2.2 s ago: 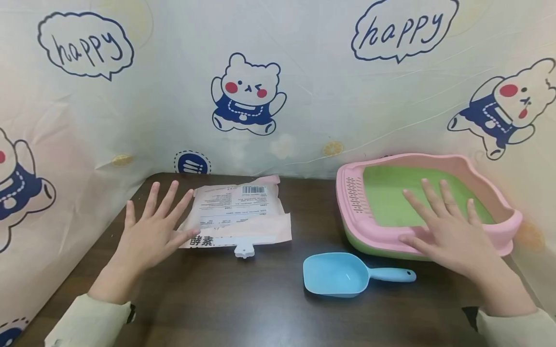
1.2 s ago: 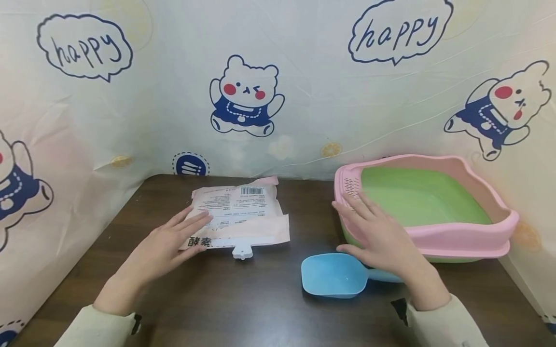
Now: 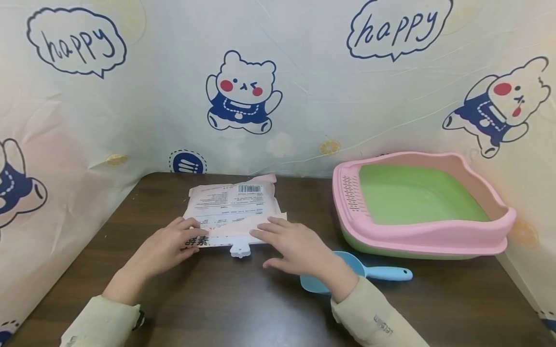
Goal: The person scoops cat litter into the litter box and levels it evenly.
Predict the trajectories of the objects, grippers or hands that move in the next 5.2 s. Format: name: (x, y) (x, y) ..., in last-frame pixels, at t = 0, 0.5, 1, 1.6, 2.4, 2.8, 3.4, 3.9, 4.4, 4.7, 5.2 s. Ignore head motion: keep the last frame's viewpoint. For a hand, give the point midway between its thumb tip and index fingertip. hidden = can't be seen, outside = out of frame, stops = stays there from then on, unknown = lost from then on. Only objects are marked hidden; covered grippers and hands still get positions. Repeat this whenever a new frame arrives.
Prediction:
blue and white piano-key bag clip: (240, 246) (240, 246) (240, 246) (239, 243) (238, 242) (238, 242) (240, 238) (241, 236) (244, 236) (246, 236) (251, 236)
right hand: (249, 251) (238, 252) (233, 252) (231, 253) (231, 248) (232, 245) (236, 237) (235, 236) (236, 236) (239, 235) (246, 235)

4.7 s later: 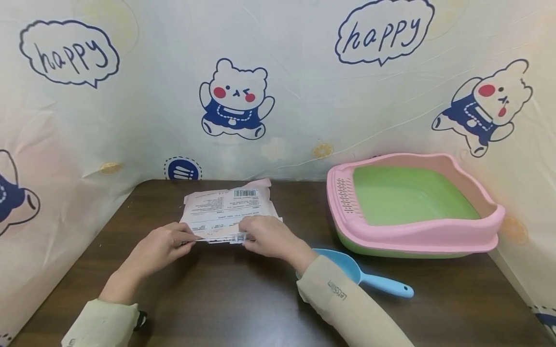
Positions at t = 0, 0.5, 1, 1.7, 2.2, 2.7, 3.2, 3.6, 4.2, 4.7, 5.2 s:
blue and white piano-key bag clip: (242, 240) (246, 240) (260, 237) (273, 235) (277, 233) (280, 228) (285, 225) (294, 221) (305, 221) (311, 220) (289, 236)
right hand: (235, 240) (241, 239) (255, 237) (269, 235) (274, 232) (276, 227) (280, 224) (291, 220) (302, 220) (308, 219) (288, 234)

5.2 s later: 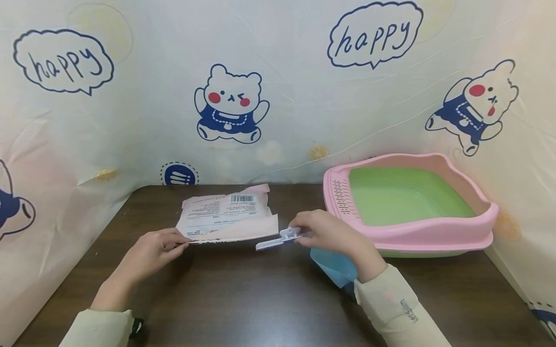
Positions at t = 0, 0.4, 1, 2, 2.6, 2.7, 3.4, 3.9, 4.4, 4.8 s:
blue and white piano-key bag clip: (286, 238) (273, 254) (268, 272) (272, 274) stops
left hand: (179, 247) (179, 247) (180, 248) (180, 248) (180, 249) (180, 249) (188, 237) (188, 239) stops
right hand: (285, 237) (272, 248) (263, 264) (266, 265) (269, 237) (269, 230) (261, 223) (258, 228) (258, 227) (256, 236)

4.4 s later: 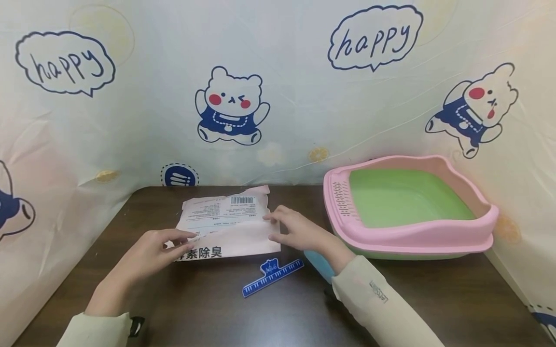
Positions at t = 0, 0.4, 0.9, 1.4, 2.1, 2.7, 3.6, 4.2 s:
pale pink cat litter bag: (226, 224) (225, 224) (226, 224) (226, 226) (228, 229) (234, 226) (242, 219) (240, 220)
left hand: (186, 244) (186, 243) (188, 242) (189, 254) (193, 252) (201, 236) (210, 213) (214, 217)
right hand: (258, 229) (257, 238) (257, 247) (257, 249) (263, 250) (277, 238) (289, 228) (271, 222)

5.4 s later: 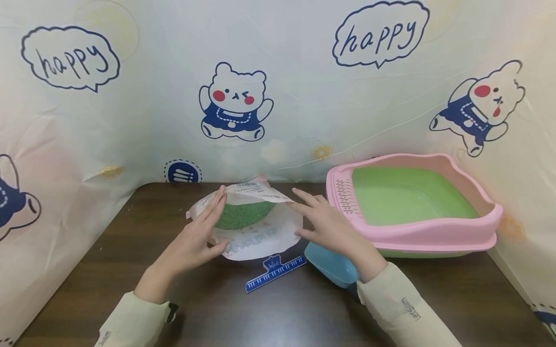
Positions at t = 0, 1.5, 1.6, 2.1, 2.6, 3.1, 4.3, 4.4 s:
right hand: (282, 219) (365, 259) (368, 265) (375, 281) (373, 283) (371, 280) stops

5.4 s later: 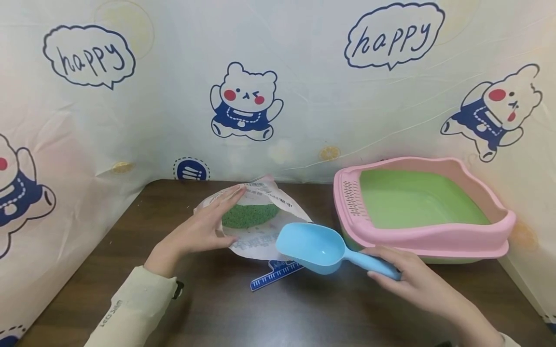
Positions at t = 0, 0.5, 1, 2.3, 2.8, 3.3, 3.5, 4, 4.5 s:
light blue plastic scoop: (324, 250) (302, 239) (284, 231) (273, 225) (266, 226) (263, 226) (261, 225) (256, 223) (254, 222)
right hand: (357, 267) (333, 254) (311, 244) (284, 234) (274, 238) (270, 236) (268, 235) (262, 231) (259, 230)

